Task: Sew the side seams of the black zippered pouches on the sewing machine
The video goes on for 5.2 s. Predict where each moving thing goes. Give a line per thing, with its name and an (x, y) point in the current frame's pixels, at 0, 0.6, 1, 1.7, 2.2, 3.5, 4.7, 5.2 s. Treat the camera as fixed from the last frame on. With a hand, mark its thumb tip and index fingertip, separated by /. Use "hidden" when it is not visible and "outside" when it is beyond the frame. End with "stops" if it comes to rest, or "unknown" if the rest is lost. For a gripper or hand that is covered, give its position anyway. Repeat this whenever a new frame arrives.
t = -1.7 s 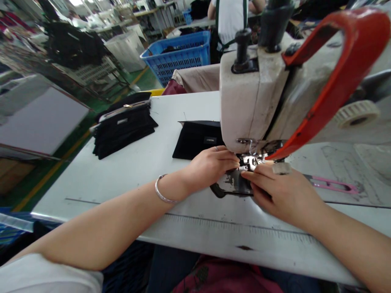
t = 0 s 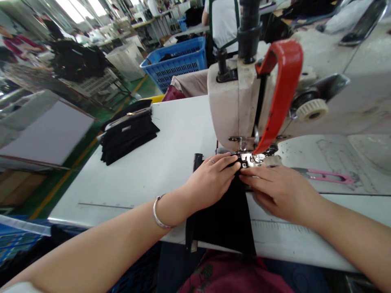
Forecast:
black zippered pouch: (221, 210) (220, 192) (220, 195) (222, 196) (222, 196) (220, 190) (217, 146) (214, 136)
left hand: (233, 176)/(242, 167) (227, 227)/(239, 227) (225, 227)/(237, 221) (239, 247)/(253, 245) (242, 253)/(255, 245) (245, 213)/(252, 197) (235, 177)/(242, 177) (234, 160)/(238, 161)
right hand: (255, 188)/(240, 180) (259, 241)/(256, 237) (255, 238)/(244, 234) (262, 258)/(251, 257) (261, 258)/(250, 256) (262, 261)/(246, 248) (250, 186)/(243, 176) (247, 178)/(244, 171)

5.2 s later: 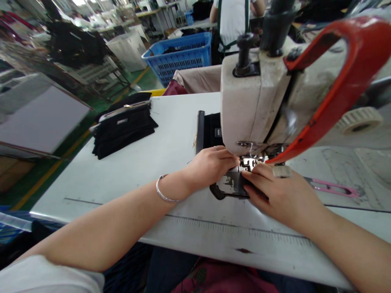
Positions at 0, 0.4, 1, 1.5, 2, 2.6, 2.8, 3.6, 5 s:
black zippered pouch: (216, 137) (216, 137) (216, 199) (215, 186) (210, 181) (208, 172) (209, 165) (210, 145) (208, 155)
left hand: (236, 163)/(239, 164) (235, 161)/(239, 163) (232, 179)/(243, 174) (233, 171)/(241, 165) (239, 206)/(243, 196) (239, 197)/(247, 185) (239, 185)/(245, 175) (231, 175)/(235, 165) (238, 178)/(244, 178)
right hand: (249, 184)/(245, 175) (248, 184)/(244, 175) (259, 189)/(245, 182) (263, 188)/(243, 175) (259, 192)/(244, 190) (258, 190)/(244, 180) (258, 185)/(246, 175) (254, 178)/(263, 183) (252, 181)/(246, 179)

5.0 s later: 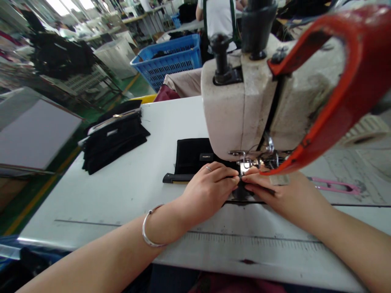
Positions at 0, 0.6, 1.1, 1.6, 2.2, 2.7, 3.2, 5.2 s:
black zippered pouch: (203, 161) (202, 161) (203, 160) (202, 156) (203, 155) (197, 155) (197, 153) hidden
left hand: (236, 184)/(242, 182) (239, 181)/(241, 180) (238, 183)/(242, 183) (238, 174)/(242, 174) (239, 171)/(241, 171) (232, 167)/(238, 169) (232, 167)/(239, 166) (57, 244)/(64, 228)
right hand: (250, 185)/(245, 183) (252, 182)/(248, 175) (249, 189)/(243, 183) (250, 177)/(245, 175) (249, 175)/(244, 172) (244, 172)/(239, 170) (244, 172)/(236, 168) unknown

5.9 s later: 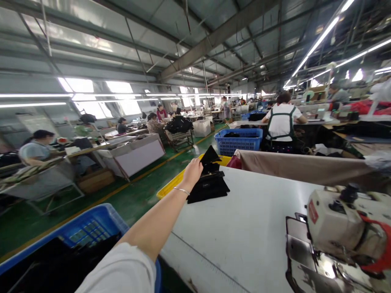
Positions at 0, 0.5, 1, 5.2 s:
black zippered pouch: (208, 160) (266, 288) outside (271, 291)
left hand: (210, 167)/(207, 161) outside outside (300, 262)/(299, 263)

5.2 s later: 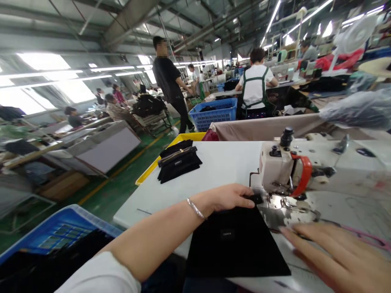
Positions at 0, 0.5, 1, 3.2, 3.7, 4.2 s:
black zippered pouch: (232, 234) (236, 225) (245, 209) (245, 205) stops

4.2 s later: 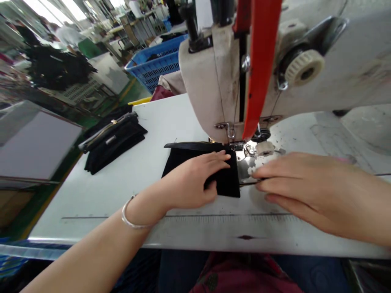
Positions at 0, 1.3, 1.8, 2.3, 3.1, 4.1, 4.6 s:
black zippered pouch: (202, 169) (200, 167) (200, 168) (201, 170) (200, 167) (200, 160) (200, 156)
left hand: (215, 186)/(234, 171) (221, 181)/(237, 161) (223, 182)/(238, 162) (222, 184)/(238, 164) (224, 178)/(240, 169) (231, 182)/(239, 179) (234, 176)/(240, 173)

